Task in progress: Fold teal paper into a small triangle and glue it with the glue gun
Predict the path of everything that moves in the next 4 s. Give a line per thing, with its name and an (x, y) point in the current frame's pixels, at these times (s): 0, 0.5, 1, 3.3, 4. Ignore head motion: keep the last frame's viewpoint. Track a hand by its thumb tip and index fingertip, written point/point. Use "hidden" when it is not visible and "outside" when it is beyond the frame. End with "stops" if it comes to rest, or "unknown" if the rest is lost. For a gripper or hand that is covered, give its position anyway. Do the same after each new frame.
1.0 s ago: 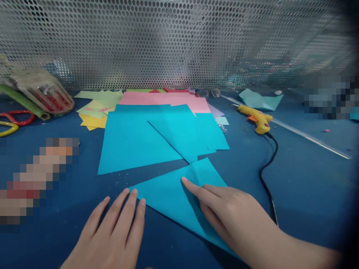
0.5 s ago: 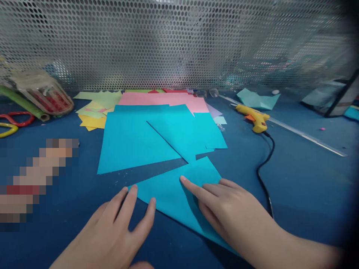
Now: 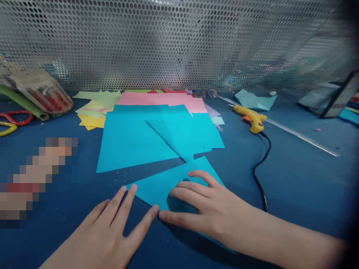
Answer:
teal origami paper sheet: (178, 187) (187, 201) (195, 201) (149, 234) (154, 207)
left hand: (133, 252)/(155, 210) (132, 243)/(146, 202) (132, 241)/(138, 203) (137, 221)/(142, 206) (122, 209)/(158, 177)
right hand: (187, 209)/(158, 212) (226, 221)/(190, 240) (237, 235)/(205, 233) (223, 262)/(177, 219) (196, 218)/(178, 206)

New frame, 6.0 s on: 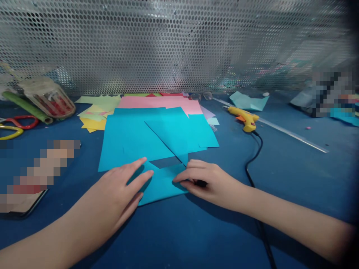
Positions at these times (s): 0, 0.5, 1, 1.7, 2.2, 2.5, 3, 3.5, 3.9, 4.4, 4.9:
teal origami paper sheet: (159, 185) (163, 179) (166, 183) (162, 184) (155, 182) (155, 181) (154, 183) (156, 183) (155, 183) (154, 184) (150, 184)
left hand: (140, 191)/(154, 175) (158, 236)/(171, 196) (157, 231)/(173, 197) (134, 210)/(165, 200) (129, 203)/(153, 207) (133, 203)/(160, 197) (141, 188)/(148, 163) (147, 202)/(156, 167) (147, 199)/(154, 168) (148, 202)/(153, 168) (130, 177)/(142, 166)
right hand: (183, 181)/(175, 185) (183, 178)/(173, 180) (183, 183)/(177, 185) (191, 187)/(178, 198) (192, 183)/(173, 197) (191, 189)/(171, 198) (191, 192)/(172, 199) (190, 194)/(171, 198) stops

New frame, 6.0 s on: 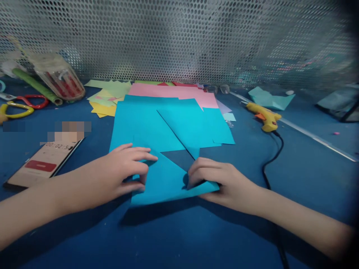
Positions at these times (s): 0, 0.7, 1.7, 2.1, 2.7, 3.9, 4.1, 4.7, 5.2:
teal origami paper sheet: (164, 181) (162, 177) (165, 177) (165, 174) (164, 174) (161, 175) (161, 175) (162, 172) (163, 170)
left hand: (140, 182)/(140, 187) (143, 231)/(164, 164) (151, 189)/(151, 183) (158, 187)/(149, 182) (157, 189)/(155, 174) (146, 193)/(151, 176) (145, 193)/(156, 156) (127, 184)/(160, 201) (131, 198)/(166, 198)
right hand: (192, 189)/(190, 189) (191, 184)/(185, 185) (189, 178)/(191, 136) (193, 180)/(173, 184) (190, 182)/(170, 189) (189, 184)/(166, 190) (189, 183)/(165, 190) (193, 182)/(168, 188) (194, 181)/(170, 186)

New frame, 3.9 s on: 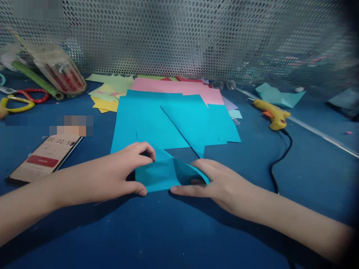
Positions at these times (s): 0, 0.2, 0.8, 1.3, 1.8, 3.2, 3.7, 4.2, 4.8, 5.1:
teal origami paper sheet: (165, 173) (165, 173) (166, 170) (167, 168) (168, 168) (171, 168) (170, 170) stops
left hand: (150, 191)/(154, 174) (149, 191)/(159, 153) (130, 182)/(164, 199) (135, 196)/(170, 196) (135, 192)/(175, 192) (147, 192)/(162, 198) unknown
right hand: (194, 182)/(170, 188) (195, 182)/(169, 188) (198, 180)/(172, 186) (199, 179)/(174, 184) (198, 178)/(180, 179) (210, 180)/(197, 189) (226, 172)/(216, 187) (218, 177)/(213, 190) (216, 175)/(216, 191) (217, 173)/(215, 190)

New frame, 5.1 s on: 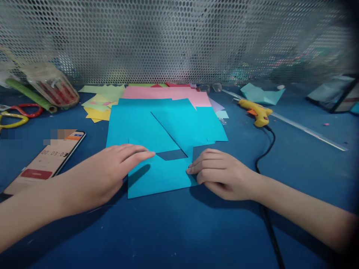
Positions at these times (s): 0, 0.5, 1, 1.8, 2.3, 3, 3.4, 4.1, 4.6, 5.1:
teal origami paper sheet: (160, 174) (165, 180) (178, 214) (169, 221) (171, 222) (169, 218) (167, 217) (166, 216) (167, 214) (169, 213)
left hand: (120, 166)/(153, 157) (135, 177)/(161, 161) (155, 265)/(155, 143) (138, 208)/(165, 194) (153, 233)/(164, 201) (159, 219)/(172, 184) (156, 218)/(171, 180) (158, 213)/(167, 183) (163, 213)/(174, 181) (166, 213)/(174, 183)
right hand: (202, 173)/(201, 188) (198, 189)/(182, 153) (219, 152)/(214, 162) (195, 183)/(176, 188) (194, 175)/(174, 169) (193, 180)/(171, 173) (188, 182)/(171, 171) (190, 186)/(171, 174) stops

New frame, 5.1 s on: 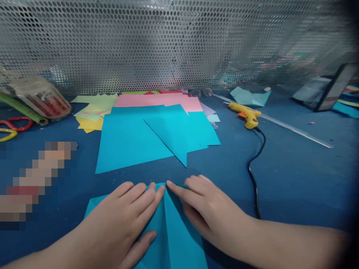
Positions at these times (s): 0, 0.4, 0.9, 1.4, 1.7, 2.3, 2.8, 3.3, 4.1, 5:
left hand: (158, 228)/(166, 194) (158, 227)/(166, 194) (153, 225)/(165, 194) (152, 221)/(166, 196) (151, 222)/(168, 197) (155, 224)/(166, 198) (160, 229)/(166, 200) (165, 227)/(168, 200) (160, 228)/(167, 205) (156, 267)/(170, 209)

